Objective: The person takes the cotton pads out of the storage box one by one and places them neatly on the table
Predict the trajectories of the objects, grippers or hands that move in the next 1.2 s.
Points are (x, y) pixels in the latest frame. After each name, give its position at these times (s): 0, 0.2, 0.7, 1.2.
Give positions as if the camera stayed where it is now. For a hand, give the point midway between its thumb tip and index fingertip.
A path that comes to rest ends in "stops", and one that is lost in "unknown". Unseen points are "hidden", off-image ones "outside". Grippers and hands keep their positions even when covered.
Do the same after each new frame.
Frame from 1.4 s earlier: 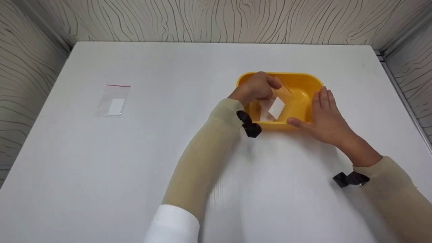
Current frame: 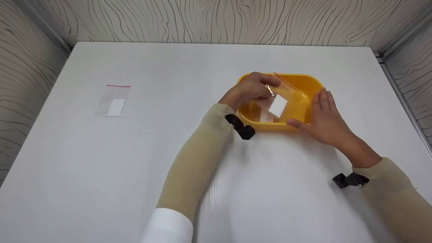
cotton pad in clear zip bag: (277, 98) (277, 97) (274, 96) (270, 91)
left hand: (281, 98) (281, 97) (277, 94) (274, 90)

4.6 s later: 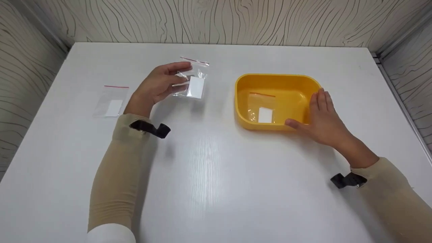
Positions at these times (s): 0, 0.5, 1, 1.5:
cotton pad in clear zip bag: (192, 80) (174, 83) (161, 88) (152, 95)
left hand: (193, 79) (176, 83) (162, 88) (155, 94)

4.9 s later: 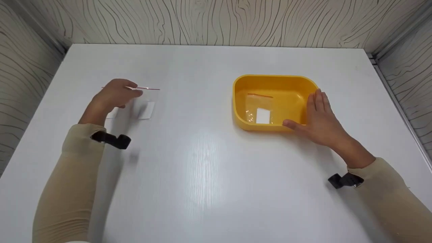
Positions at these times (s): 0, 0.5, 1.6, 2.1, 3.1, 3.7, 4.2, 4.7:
left hand: (146, 96) (149, 93) (162, 87) (164, 86) (174, 84) (182, 83) (193, 81) (203, 81)

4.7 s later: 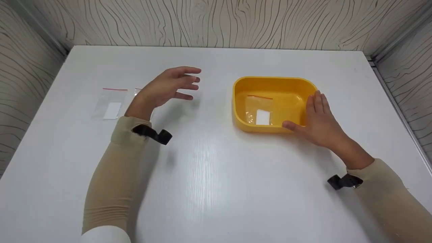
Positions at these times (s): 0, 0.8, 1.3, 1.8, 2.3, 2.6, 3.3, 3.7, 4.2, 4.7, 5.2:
cotton pad in clear zip bag: (259, 111) (259, 111) (259, 111) (259, 111) (259, 111) (259, 111) (259, 111) (260, 112) (260, 113) (262, 113) (270, 109)
left hand: (203, 82) (228, 81) (243, 83) (258, 85) (267, 91) (270, 98) (275, 109) (276, 115) (273, 115) (270, 122) (270, 112)

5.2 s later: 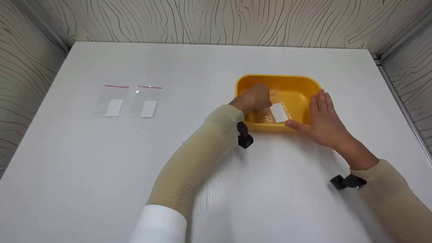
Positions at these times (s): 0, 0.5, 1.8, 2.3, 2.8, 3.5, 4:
left hand: (273, 111) (273, 97) (281, 104) (279, 104) stops

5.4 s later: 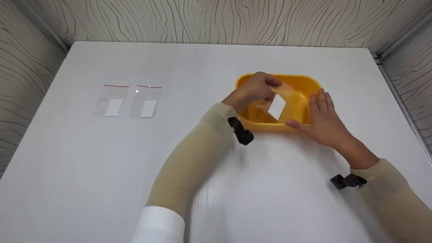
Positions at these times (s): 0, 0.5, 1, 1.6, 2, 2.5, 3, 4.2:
cotton pad in clear zip bag: (275, 101) (275, 99) (271, 95) (265, 90) (257, 86) (243, 83) (229, 82) (190, 86)
left hand: (283, 98) (283, 97) (280, 93) (271, 87) (263, 84) (249, 81) (234, 81) (194, 86)

